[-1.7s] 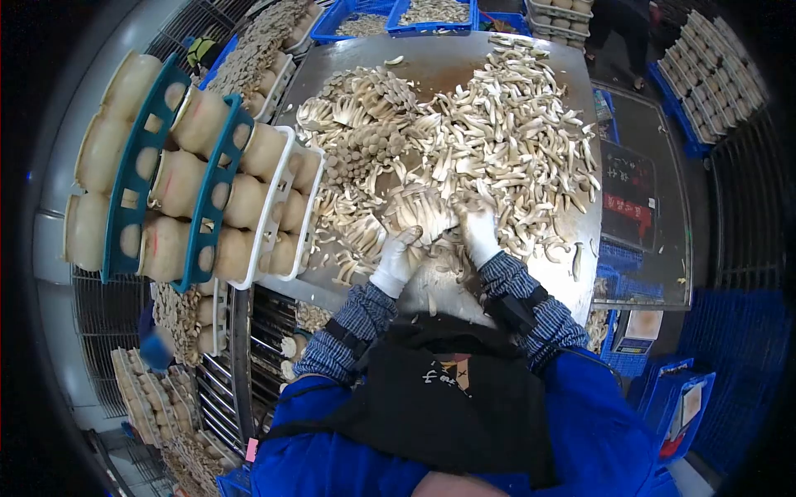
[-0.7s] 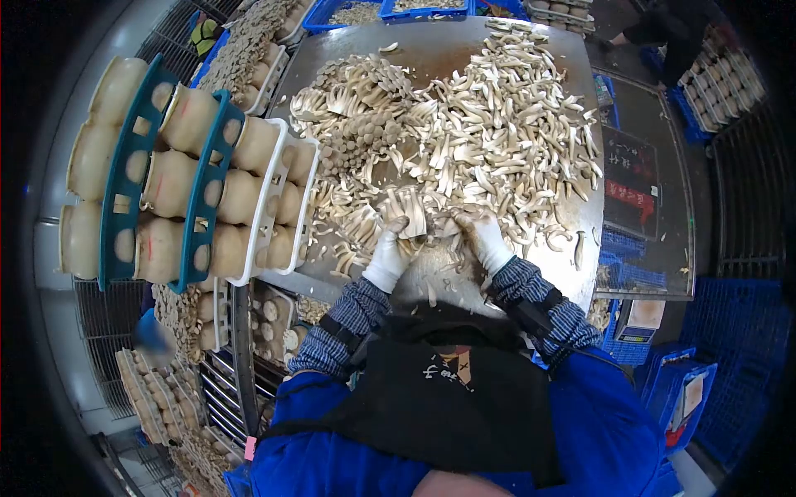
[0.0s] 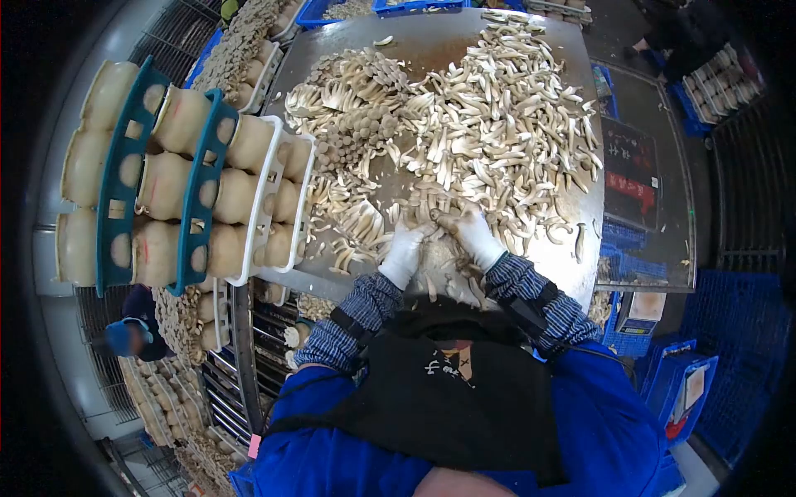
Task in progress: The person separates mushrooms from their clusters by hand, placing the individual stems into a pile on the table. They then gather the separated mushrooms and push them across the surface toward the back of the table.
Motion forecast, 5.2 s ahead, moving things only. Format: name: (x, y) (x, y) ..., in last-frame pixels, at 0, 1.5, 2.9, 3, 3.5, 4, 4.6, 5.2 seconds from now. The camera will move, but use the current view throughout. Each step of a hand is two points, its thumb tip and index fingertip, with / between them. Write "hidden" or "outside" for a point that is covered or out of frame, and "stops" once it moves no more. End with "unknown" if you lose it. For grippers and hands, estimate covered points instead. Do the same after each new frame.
mushroom cluster: (429, 205) (429, 225) (433, 230) (433, 228) hidden hidden hidden hidden
left hand: (432, 223)/(422, 200) (427, 244)/(427, 213) (435, 241)/(434, 226) (424, 236)/(424, 219) (402, 214)/(395, 208) (423, 211)/(428, 191) (426, 244)/(421, 225) (455, 217)/(452, 213)
right hand: (440, 219)/(441, 206) (453, 225)/(449, 221) (445, 232)/(445, 218) (452, 225)/(449, 219) (480, 203)/(480, 195) (612, 315)/(605, 313) (505, 247)/(499, 245) (483, 252)/(475, 250)

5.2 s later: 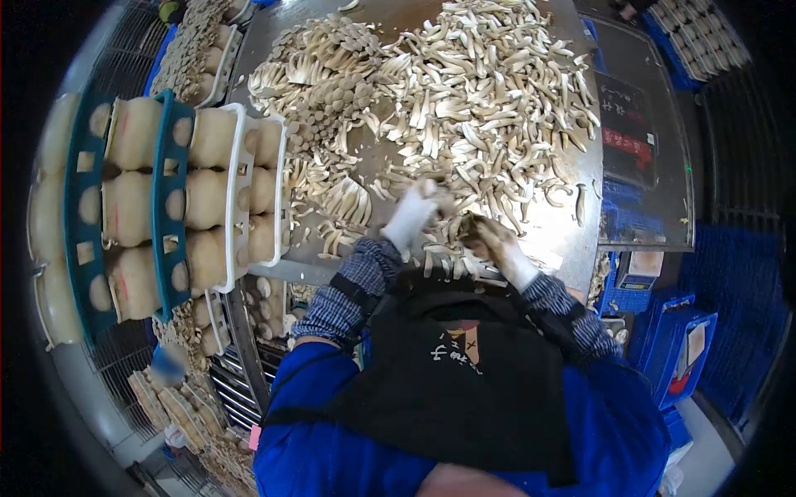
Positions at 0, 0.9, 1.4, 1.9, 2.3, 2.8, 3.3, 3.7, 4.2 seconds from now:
fan-shaped mushroom cluster: (346, 201) (346, 201) (346, 201) (365, 206) (394, 185) (383, 165) (382, 177) (375, 180) (384, 178)
left hand: (449, 191)/(444, 185) (372, 267)/(359, 243) (372, 207)/(354, 183) (348, 216)/(337, 189) (354, 187)/(351, 161) (397, 197)/(347, 177) (393, 196)/(367, 176) (379, 196)/(362, 178) (380, 202)/(364, 181)
right hand: (483, 227)/(473, 223) (411, 218)/(398, 208) (416, 164)/(425, 148) (422, 138)/(433, 111) (403, 188)/(396, 159) (404, 185)/(413, 150) (411, 198)/(406, 181) (404, 208)/(403, 197) (419, 200)/(410, 190)

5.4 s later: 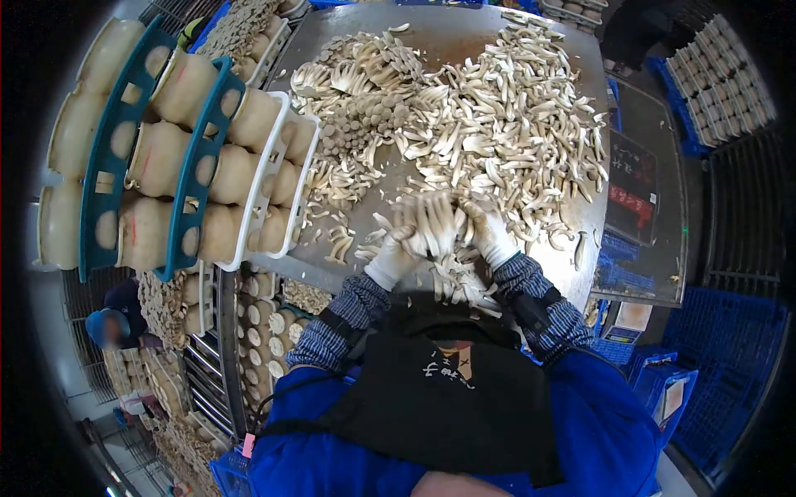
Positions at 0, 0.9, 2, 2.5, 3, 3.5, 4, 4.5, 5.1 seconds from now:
fan-shaped mushroom cluster: (432, 222) (414, 214) (413, 226) (441, 227) (450, 233) (444, 207) (446, 214) (453, 217) (429, 215)
left hand: (408, 228)/(421, 203) (381, 211)/(409, 197) (394, 233)/(410, 213) (423, 232)/(435, 213) (433, 242)/(435, 222) (440, 223)/(437, 198) (440, 227)/(430, 204) (453, 231)/(448, 207) (432, 227)/(429, 204)
right hand: (464, 213)/(457, 203) (458, 200)/(450, 195) (450, 236)/(449, 231) (480, 232)/(475, 231) (596, 308)/(606, 306) (453, 235)/(468, 193) (473, 215)/(474, 198) (470, 224)/(468, 211) (481, 223)/(476, 225)

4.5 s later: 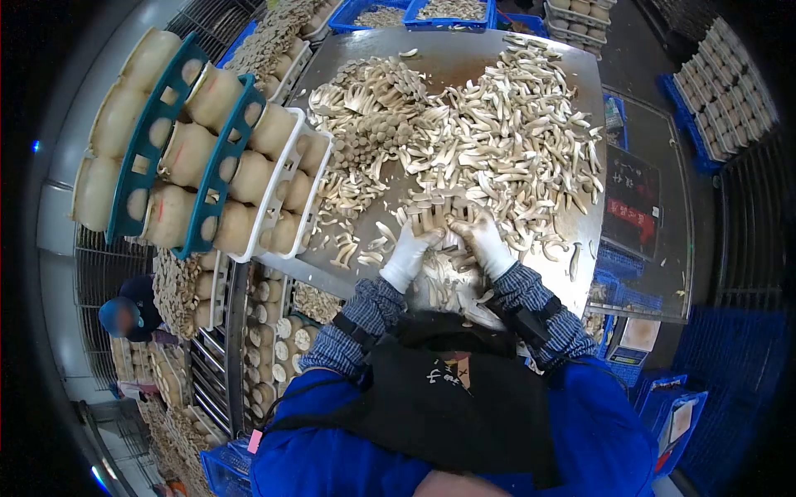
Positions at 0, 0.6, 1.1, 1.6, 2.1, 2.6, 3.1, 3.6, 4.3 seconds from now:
fan-shaped mushroom cluster: (435, 216) (416, 216) (421, 216) (434, 224) (430, 231) (421, 224) (422, 223) (430, 217) (419, 224)
left hand: (439, 232)/(435, 210) (419, 227)/(419, 208) (432, 226)/(427, 211) (426, 225)/(430, 212) (425, 234)/(426, 213) (432, 230)/(431, 219) (420, 224)/(427, 218) (435, 236)/(424, 209) (415, 217)/(421, 208)
right hand: (451, 223)/(451, 213) (465, 226)/(462, 227) (452, 226)/(450, 220) (452, 225)/(450, 217) (450, 241)/(448, 236) (454, 238)/(458, 220) (466, 210)/(467, 199) (442, 226)/(446, 211) (455, 227)/(456, 229)

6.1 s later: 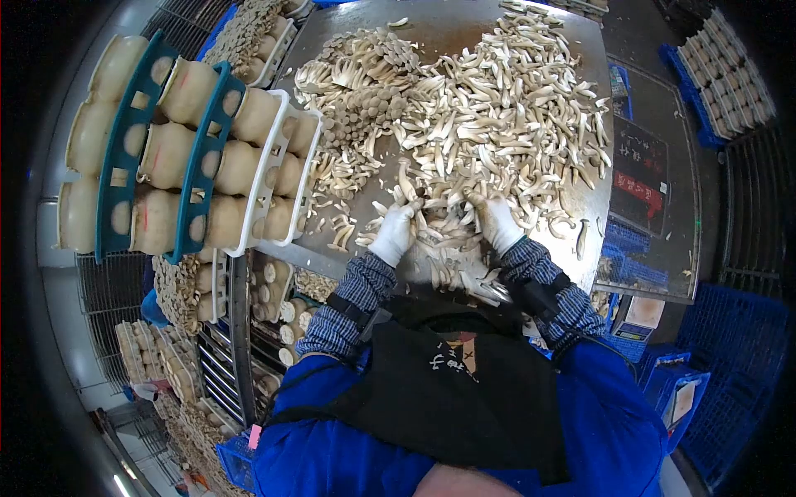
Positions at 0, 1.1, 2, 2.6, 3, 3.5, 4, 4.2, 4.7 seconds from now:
left hand: (422, 204)/(427, 193) (432, 215)/(431, 200) (518, 196)/(516, 181) (339, 201)/(334, 171) (364, 196)/(361, 172) (419, 181)/(419, 163) (429, 202)/(440, 189) (430, 208)/(442, 193) (437, 214)/(440, 194)
right hand: (468, 194)/(467, 195) (541, 251)/(541, 250) (561, 240)/(560, 234) (602, 292)/(602, 289) (561, 258)/(562, 252) (434, 190)/(447, 175) (460, 193)/(458, 189) (457, 199)/(457, 198) (450, 210)/(449, 202)

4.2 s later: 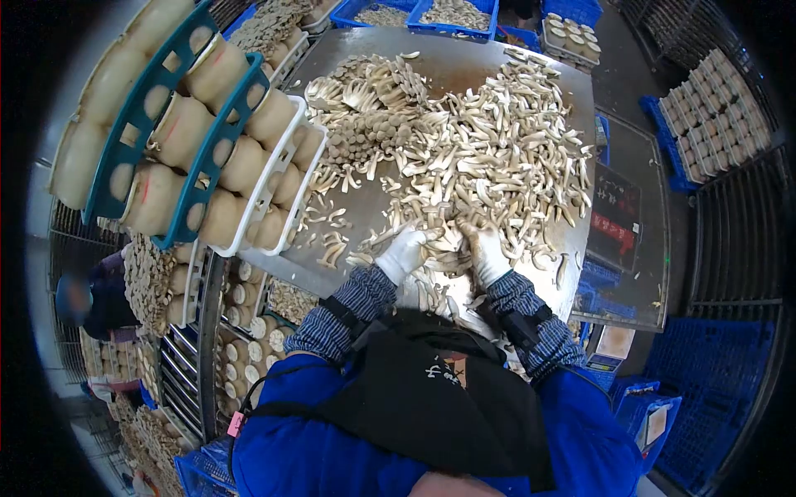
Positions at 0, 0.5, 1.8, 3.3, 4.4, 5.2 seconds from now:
pile of separated mushroom stems: (501, 158) (501, 158) (487, 158) (489, 144) (481, 134) (473, 143)
left hand: (437, 229)/(447, 217) (439, 236)/(442, 219) (406, 216)/(396, 207) (426, 211)/(427, 200) (414, 149)/(414, 149) (413, 158)/(412, 157)
right hand: (461, 223)/(459, 223) (452, 233)/(451, 227) (446, 175)/(453, 156) (436, 198)/(434, 196) (423, 147)/(422, 143) (452, 143)/(458, 137)

